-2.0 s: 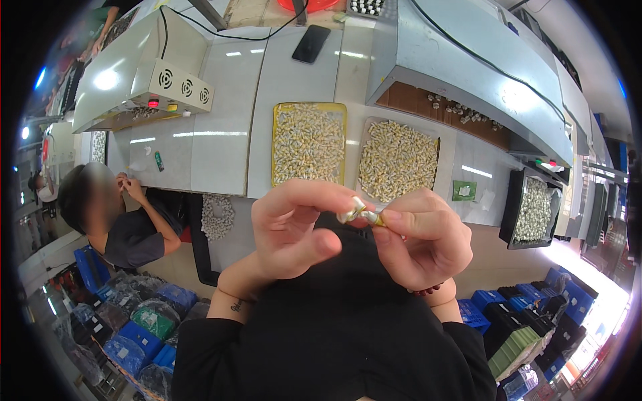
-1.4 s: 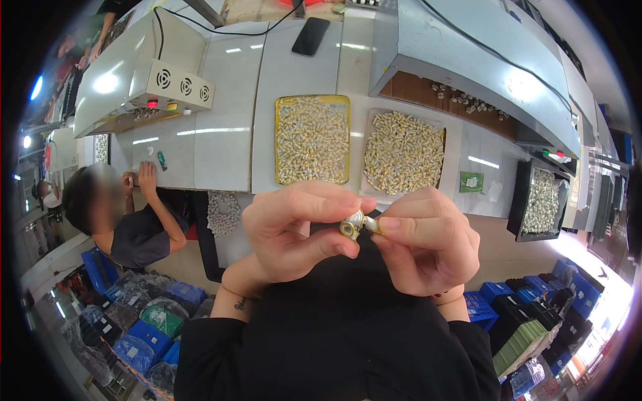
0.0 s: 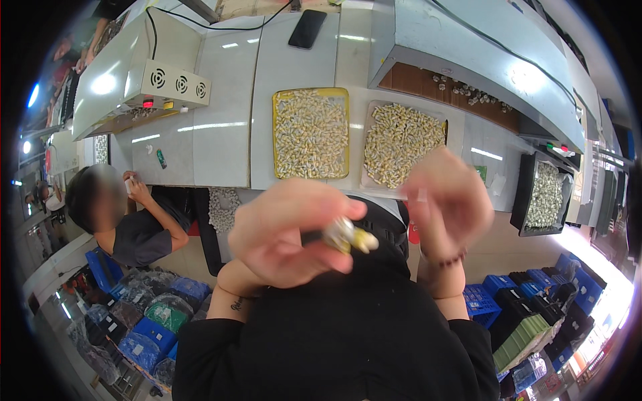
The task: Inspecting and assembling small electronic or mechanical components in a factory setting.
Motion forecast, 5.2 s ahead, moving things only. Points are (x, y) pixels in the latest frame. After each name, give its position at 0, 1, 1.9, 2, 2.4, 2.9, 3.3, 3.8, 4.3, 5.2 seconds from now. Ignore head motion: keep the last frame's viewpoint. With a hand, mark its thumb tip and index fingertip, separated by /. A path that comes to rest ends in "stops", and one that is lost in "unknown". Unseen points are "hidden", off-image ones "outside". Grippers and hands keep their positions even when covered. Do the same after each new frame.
white and gold toy body piece: (339, 235) (291, 181) (323, 222) (325, 223) (330, 233) (337, 241) (346, 276) (348, 227) (352, 228) (354, 247)
white and gold toy limb: (364, 241) (301, 168) (344, 208) (346, 211) (349, 220) (357, 225) (369, 259) (370, 223) (371, 225) (376, 230)
white and gold toy limb: hidden hidden (351, 222) (351, 225) (351, 233) (358, 238) (364, 271) (377, 236) (376, 239) (380, 247)
left hand: (348, 271)/(334, 211) (262, 181)/(309, 155) (333, 254)/(326, 202) (334, 256)/(328, 203) (341, 266)/(329, 211) (349, 266)/(334, 221) (352, 301)/(344, 256) (346, 269)/(361, 209) (348, 250)/(357, 210) (363, 281)/(348, 226)
right hand: (400, 189)/(409, 178) (336, 147)/(335, 142) (358, 227)/(365, 219) (360, 225)/(368, 219) (361, 234)/(369, 230) (362, 240)/(377, 240) (369, 277)/(383, 264) (373, 259)/(399, 230) (368, 242)/(386, 222) (369, 255)/(390, 234)

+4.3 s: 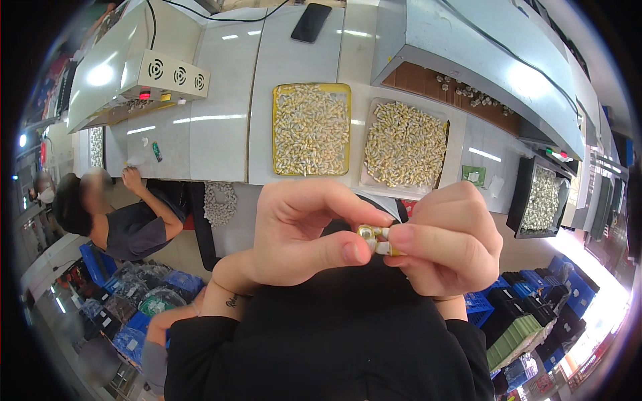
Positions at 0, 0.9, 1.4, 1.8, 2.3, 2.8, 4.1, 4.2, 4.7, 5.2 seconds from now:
white and gold toy body piece: (367, 237) (366, 255) (361, 206) (351, 205) (351, 219) (361, 219) (361, 209) (362, 210) (367, 212) (351, 208)
white and gold toy limb: (386, 234) (389, 239) (385, 201) (375, 202) (378, 219) (387, 222) (387, 207) (389, 208) (392, 213) (375, 217)
white and gold toy limb: (390, 249) (393, 256) (411, 226) (412, 228) (409, 229) (395, 216) (414, 227) (412, 231) (410, 232) (418, 230)
left hand: (365, 261)/(370, 217) (373, 288)/(363, 235) (358, 229)/(364, 192) (319, 190)/(370, 189) (328, 228)/(366, 202) (333, 231)/(372, 201) (347, 220)/(366, 194) (351, 227)/(365, 192) (367, 241)/(367, 188) (340, 216)/(364, 185)
right hand: (380, 250)/(403, 233) (381, 263)/(404, 243) (391, 241)/(418, 219) (396, 232)/(423, 216) (395, 235)/(411, 221) (409, 215)/(397, 218) (392, 238)/(417, 215) (389, 237)/(418, 215) (384, 232)/(420, 216) (394, 233)/(419, 214)

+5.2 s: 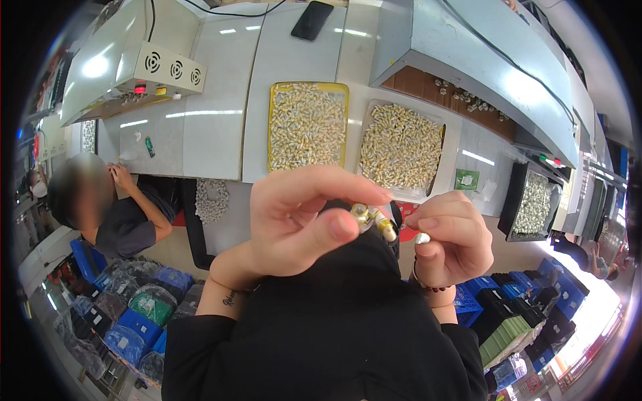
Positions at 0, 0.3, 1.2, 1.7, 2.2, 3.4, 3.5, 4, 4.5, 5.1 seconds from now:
white and gold toy body piece: (361, 217) (354, 209) (369, 219) (373, 233) (375, 238) (372, 241) (372, 244) (375, 248) (376, 237) (369, 243)
white and gold toy limb: (384, 227) (367, 221) (392, 208) (395, 219) (397, 225) (396, 230) (397, 233) (400, 239) (401, 237) (393, 242)
white and gold toy limb: (421, 238) (407, 245) (398, 227) (392, 235) (398, 245) (398, 246) (400, 246) (402, 253) (397, 251) (387, 252)
left hand: (352, 226)/(372, 194) (335, 175)/(381, 200) (372, 248)/(366, 196) (379, 259)/(370, 217) (379, 268)/(369, 223) (374, 282)/(367, 225) (376, 281)/(369, 228) (376, 287)/(370, 232) (374, 278)/(370, 221) (372, 280)/(362, 229)
right hand: (398, 240)/(423, 223) (387, 248)/(412, 230) (384, 233)/(416, 222) (384, 236)/(408, 227) (384, 253)/(410, 236) (397, 244)/(417, 245) (396, 245)/(417, 243) (398, 247)/(420, 250) (390, 253)/(417, 253) (394, 263)/(415, 238)

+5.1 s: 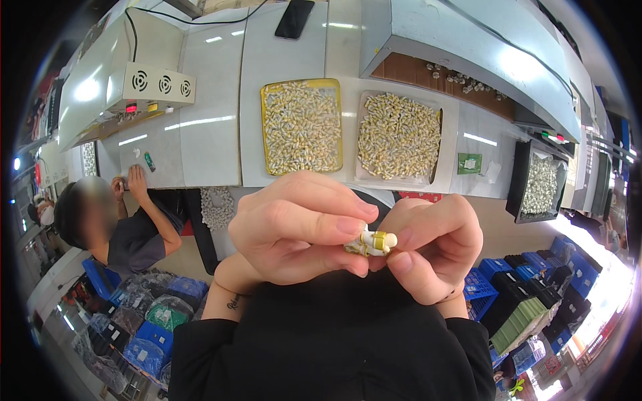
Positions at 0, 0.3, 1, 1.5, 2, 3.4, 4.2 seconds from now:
white and gold toy body piece: (355, 243) (354, 241) (353, 247) (362, 259) (365, 215) (371, 246) (373, 252)
white and gold toy limb: (380, 241) (380, 242) (381, 242) (387, 247) (384, 215) (395, 240) (394, 246)
white and gold toy limb: (375, 251) (376, 255) (377, 258) (386, 260) (386, 228) (397, 255) (394, 258)
left hand: (362, 281)/(346, 229) (346, 286)/(351, 222) (350, 289)/(352, 227) (362, 290)/(354, 240) (361, 228)/(373, 199) (376, 295)/(368, 236) (375, 291)/(369, 241)
right hand: (385, 261)/(404, 234) (374, 258)/(403, 247) (385, 269)/(403, 255) (385, 265)/(401, 258) (371, 242)/(405, 229) (386, 258)/(416, 252) (389, 265)/(417, 252)

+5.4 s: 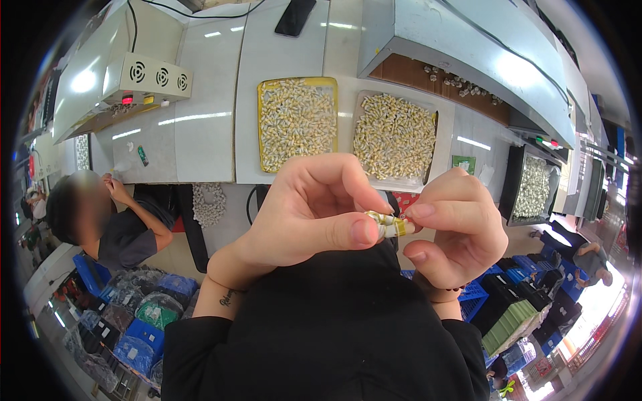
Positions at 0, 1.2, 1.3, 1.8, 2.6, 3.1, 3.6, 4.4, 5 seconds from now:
white and gold toy body piece: (373, 222) (389, 197) (387, 194) (382, 198) (290, 146) (338, 159) (363, 166) (358, 160) hidden
white and gold toy limb: (391, 220) (406, 194) (404, 191) (398, 196) (302, 139) hidden hidden hidden hidden
white and gold toy limb: (397, 230) (405, 199) (402, 196) (396, 200) hidden hidden hidden hidden hidden
left hand: (372, 235)/(370, 213) (388, 192)/(388, 189) (383, 187)/(386, 185) (379, 194)/(381, 189) (280, 139)/(291, 139) (334, 154)/(333, 151) (364, 170)/(361, 165) (355, 157)/(353, 156) (350, 138)/(351, 134)
right hand: (393, 244)/(417, 211) (398, 223)/(426, 171) (410, 217)/(432, 162) (402, 207)/(409, 172) (323, 150)/(326, 143) (349, 160)/(344, 152) (371, 170)/(369, 167) (369, 160)/(368, 160) (398, 152)/(403, 148)

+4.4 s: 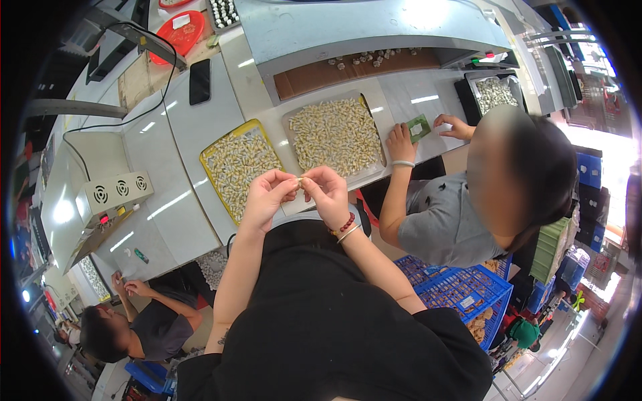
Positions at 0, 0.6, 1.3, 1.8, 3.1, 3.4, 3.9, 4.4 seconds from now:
left hand: (293, 182)/(293, 181) (284, 167)/(286, 162) (309, 76)/(307, 71) (404, 300)/(429, 311) (353, 296)/(353, 297) (351, 295)/(350, 296) (358, 287)/(357, 289) (355, 285)/(356, 285)
right hand: (307, 178)/(307, 177) (344, 151)/(347, 144) (332, 197)/(330, 196) (332, 202)/(332, 200) (392, 281)/(390, 280) (388, 284)/(388, 283) (384, 276)/(385, 272) (385, 276)/(385, 273)

